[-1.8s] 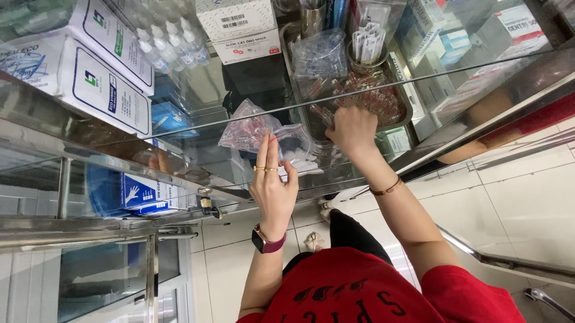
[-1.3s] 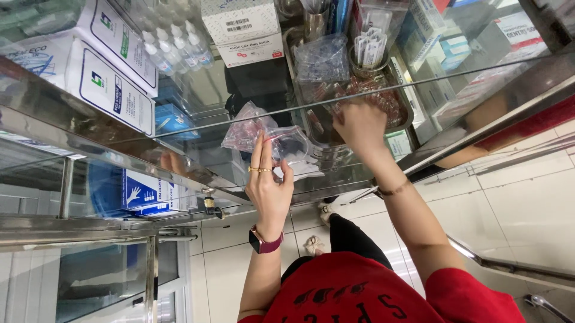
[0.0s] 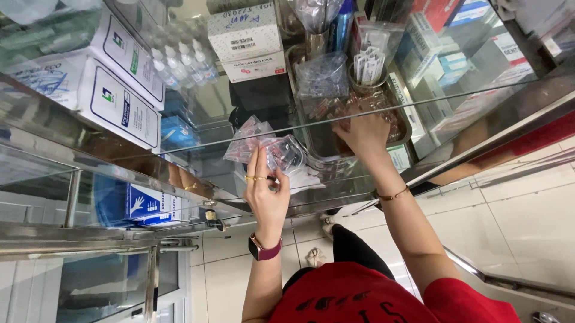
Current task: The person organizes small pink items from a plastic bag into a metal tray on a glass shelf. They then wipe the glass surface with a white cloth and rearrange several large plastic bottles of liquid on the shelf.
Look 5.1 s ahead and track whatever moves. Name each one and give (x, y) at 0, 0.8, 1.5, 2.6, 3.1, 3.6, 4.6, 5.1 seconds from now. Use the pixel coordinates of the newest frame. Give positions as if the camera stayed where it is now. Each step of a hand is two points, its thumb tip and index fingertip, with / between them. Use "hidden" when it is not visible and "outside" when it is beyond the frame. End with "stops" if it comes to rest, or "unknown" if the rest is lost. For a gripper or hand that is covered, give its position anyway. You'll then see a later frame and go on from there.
clear plastic bag of pink items: (261, 145) (260, 146) (252, 144) (253, 143) (244, 121) (250, 127) (252, 142) (253, 142)
left hand: (275, 168)/(262, 147) (276, 171)/(262, 147) (276, 173)/(264, 149) (270, 159)/(257, 133) (239, 131)/(217, 100) (248, 135)/(242, 141) (274, 163)/(265, 137) (277, 163)/(267, 138)
right hand: (334, 126)/(348, 117) (331, 136)/(338, 132) (282, 168)/(291, 161) (277, 159)/(286, 155) (327, 110)/(320, 97) (326, 112)/(322, 105) (277, 160)/(279, 153) (280, 163)/(287, 156)

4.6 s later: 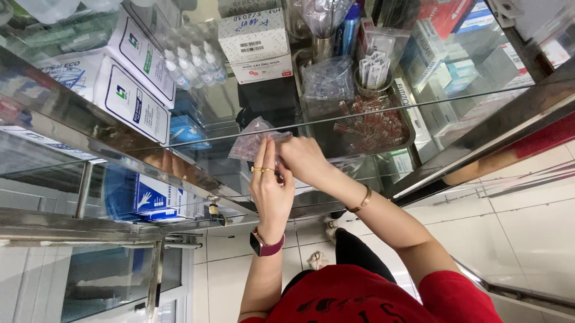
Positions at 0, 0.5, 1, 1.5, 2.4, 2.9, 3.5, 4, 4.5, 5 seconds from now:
right hand: (281, 162)/(283, 154) (284, 165)/(291, 158) (347, 132)/(353, 133) (310, 162)/(312, 154) (364, 134)/(358, 121) (347, 115)/(358, 113) (293, 168)/(301, 163) (305, 150)/(309, 148) (392, 120)/(398, 124) (346, 135)/(351, 128)

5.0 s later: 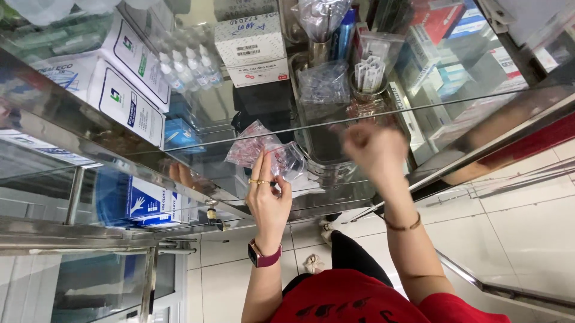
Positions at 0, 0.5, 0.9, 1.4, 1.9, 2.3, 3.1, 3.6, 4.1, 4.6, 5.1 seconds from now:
small pink and clear packet: hidden hidden hidden hidden hidden hidden hidden hidden hidden (346, 145) (333, 142)
right hand: (346, 141)/(350, 133) (282, 169)/(289, 168) (349, 129)/(356, 129) (330, 146)/(337, 143) (286, 170)/(296, 166) (287, 164)/(291, 160) (350, 132)/(353, 131) (285, 174)/(294, 170) (338, 146)/(338, 143) (357, 150)/(359, 140) (338, 153)/(345, 148)

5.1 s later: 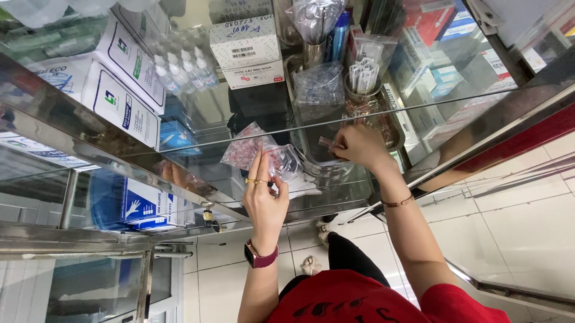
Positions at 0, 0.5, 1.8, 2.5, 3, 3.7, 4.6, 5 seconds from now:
small pink and clear packet: (329, 143) (328, 142) (281, 164) (282, 168) hidden hidden hidden hidden
small pink and clear packet: hidden (331, 125) (331, 125) (331, 125) (331, 125) (330, 127) (278, 158) hidden
left hand: (274, 176)/(266, 153) (274, 177)/(266, 152) (278, 178)/(267, 152) (272, 177)/(261, 151) (269, 166)/(254, 141) (263, 152)/(246, 123) (273, 173)/(263, 146) (272, 172)/(265, 147)
right hand: (334, 153)/(341, 149) (341, 150)/(344, 146) (287, 173)/(293, 167) (290, 171)/(292, 165) (287, 161)/(291, 155) (335, 133)/(328, 130) (277, 172)/(281, 165) (360, 123)/(368, 110)

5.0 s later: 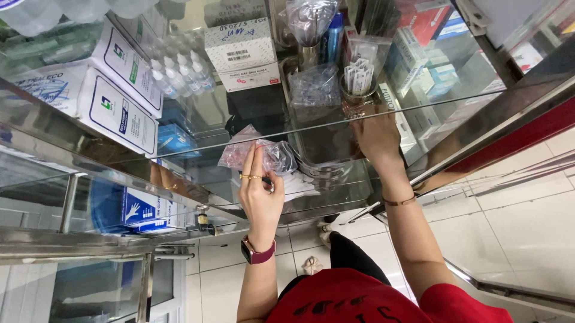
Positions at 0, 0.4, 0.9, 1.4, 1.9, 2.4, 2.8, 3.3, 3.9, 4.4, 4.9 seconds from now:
right hand: (354, 121)/(362, 108) (347, 120)/(359, 107) (341, 115)/(350, 108) (344, 121)/(356, 117) (286, 175)/(292, 169) (272, 167)/(282, 161) (343, 115)/(345, 114) (352, 116)/(344, 106) (369, 109)/(368, 105) (346, 127)/(362, 125) (321, 145)/(326, 141)

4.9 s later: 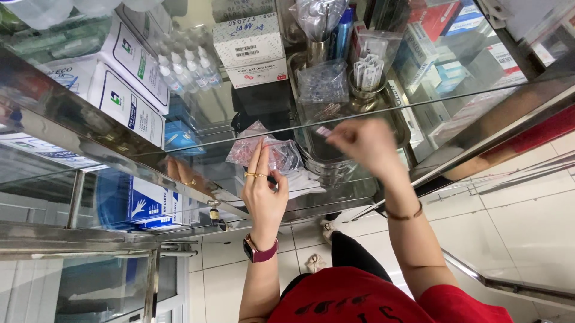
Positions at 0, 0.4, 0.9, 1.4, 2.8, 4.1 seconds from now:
small pink and clear packet: (325, 133) (281, 155) (281, 154) hidden hidden hidden
right hand: (330, 141)/(334, 136) (287, 165)/(297, 158) (290, 157)/(289, 148) (289, 169)/(280, 153) (282, 168)/(286, 161) (327, 131)/(322, 123)

